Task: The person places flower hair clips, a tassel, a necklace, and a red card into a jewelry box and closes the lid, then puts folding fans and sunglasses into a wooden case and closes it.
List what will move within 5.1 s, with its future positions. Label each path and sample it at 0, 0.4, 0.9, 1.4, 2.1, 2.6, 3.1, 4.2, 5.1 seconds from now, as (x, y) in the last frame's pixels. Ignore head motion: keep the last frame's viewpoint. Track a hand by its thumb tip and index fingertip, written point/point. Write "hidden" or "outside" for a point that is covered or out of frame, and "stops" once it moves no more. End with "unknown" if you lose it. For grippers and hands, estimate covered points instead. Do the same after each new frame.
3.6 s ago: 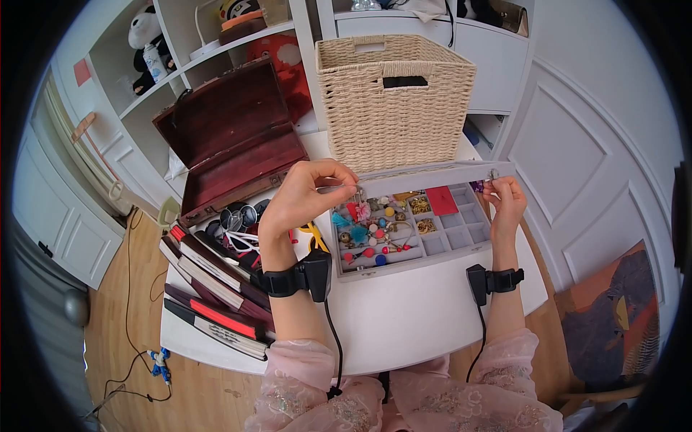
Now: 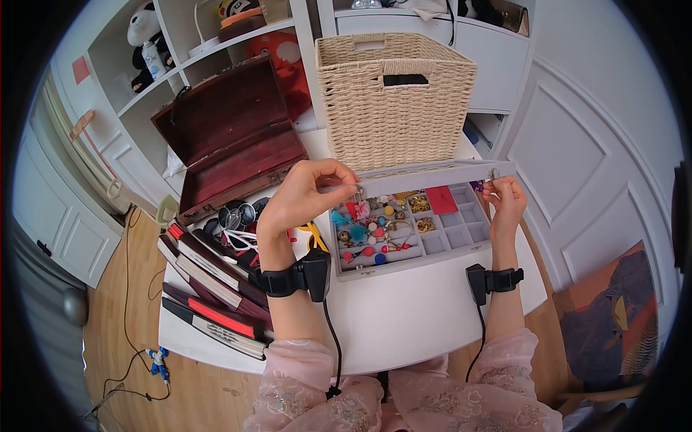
right hand: (498, 179)/(494, 183) (498, 179)/(494, 182) (498, 179)/(494, 183) (498, 180)/(495, 184) (498, 179)/(495, 184) (499, 180)/(495, 184) (502, 177)/(496, 185) (530, 179)/(521, 191) (527, 176)/(519, 182)

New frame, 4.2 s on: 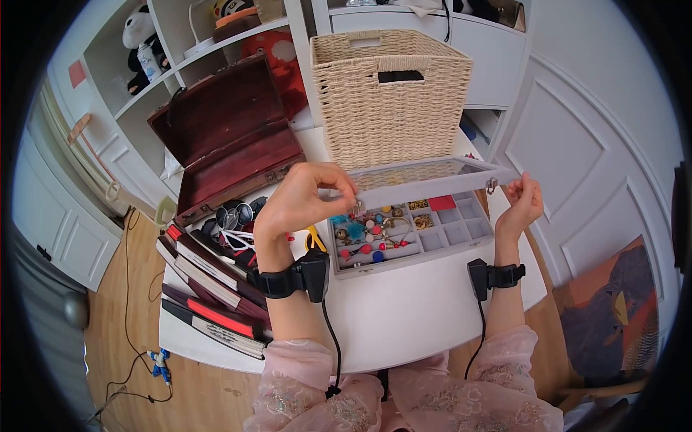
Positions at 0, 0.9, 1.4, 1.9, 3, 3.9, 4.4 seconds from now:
left hand: (349, 203)/(350, 200) (349, 209)/(350, 206) (350, 207)/(350, 204) (343, 177)/(345, 175) (348, 189)/(347, 186) (348, 198)/(348, 196) (348, 203)/(347, 200)
right hand: (528, 174)/(519, 186) (524, 171)/(517, 177) (517, 171)/(513, 173) (487, 176)/(496, 159) (500, 171)/(500, 164) (517, 171)/(507, 166) (517, 170)/(507, 164)

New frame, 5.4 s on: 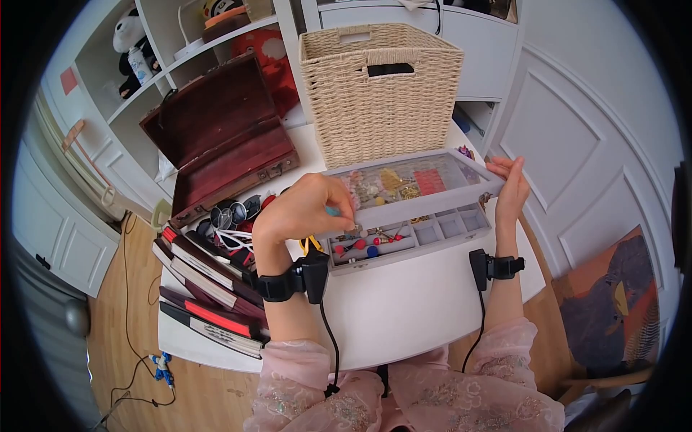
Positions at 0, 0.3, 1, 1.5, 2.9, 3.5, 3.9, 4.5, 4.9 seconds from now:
left hand: (348, 227)/(345, 219) (356, 238)/(355, 226) (382, 247)/(378, 232) (387, 239)/(384, 230) (358, 245)/(354, 238) (363, 272)/(357, 254) stops
right hand: (521, 157)/(495, 160) (512, 153)/(488, 164) (501, 157)/(480, 173) (499, 157)/(480, 175) (483, 163)/(473, 175) (480, 165)/(473, 176) (479, 165)/(472, 177) (474, 169)/(473, 181) (468, 177)/(472, 180)

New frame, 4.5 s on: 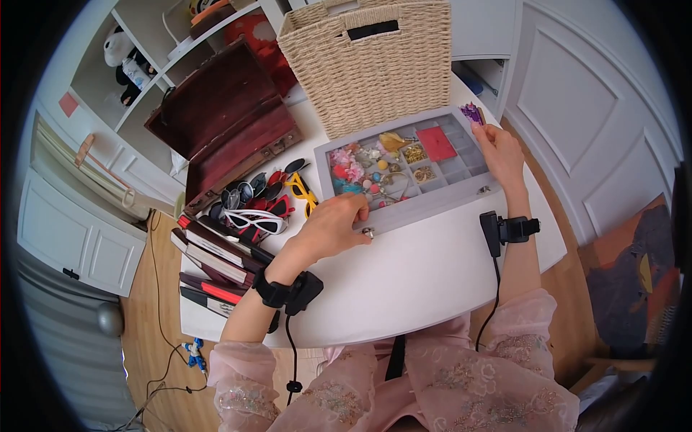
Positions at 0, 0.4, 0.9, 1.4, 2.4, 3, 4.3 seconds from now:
right hand: (477, 123)/(480, 137) (473, 132)/(478, 135) (475, 164)/(473, 141) (489, 195)/(471, 151) stops

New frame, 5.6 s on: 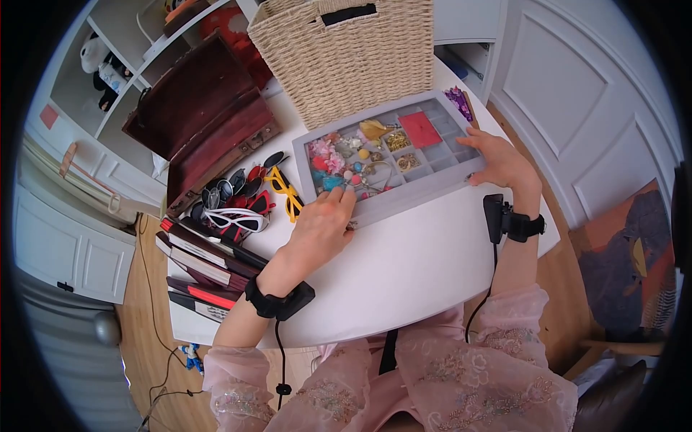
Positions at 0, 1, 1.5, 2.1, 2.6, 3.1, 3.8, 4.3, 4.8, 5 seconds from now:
left hand: (350, 230)/(347, 207) (347, 231)/(347, 207) (349, 230)/(347, 207) (350, 229)/(347, 208) (351, 230)/(346, 207) (347, 228)/(345, 201) (346, 230)/(346, 199) (348, 233)/(343, 203) (276, 235)/(266, 224) (229, 236)/(222, 230)
right hand: (478, 186)/(461, 140) (476, 182)/(461, 138) (481, 186)/(461, 139) (479, 186)/(461, 138) (479, 182)/(461, 134) (464, 177)/(460, 133) (463, 169)/(465, 133) stops

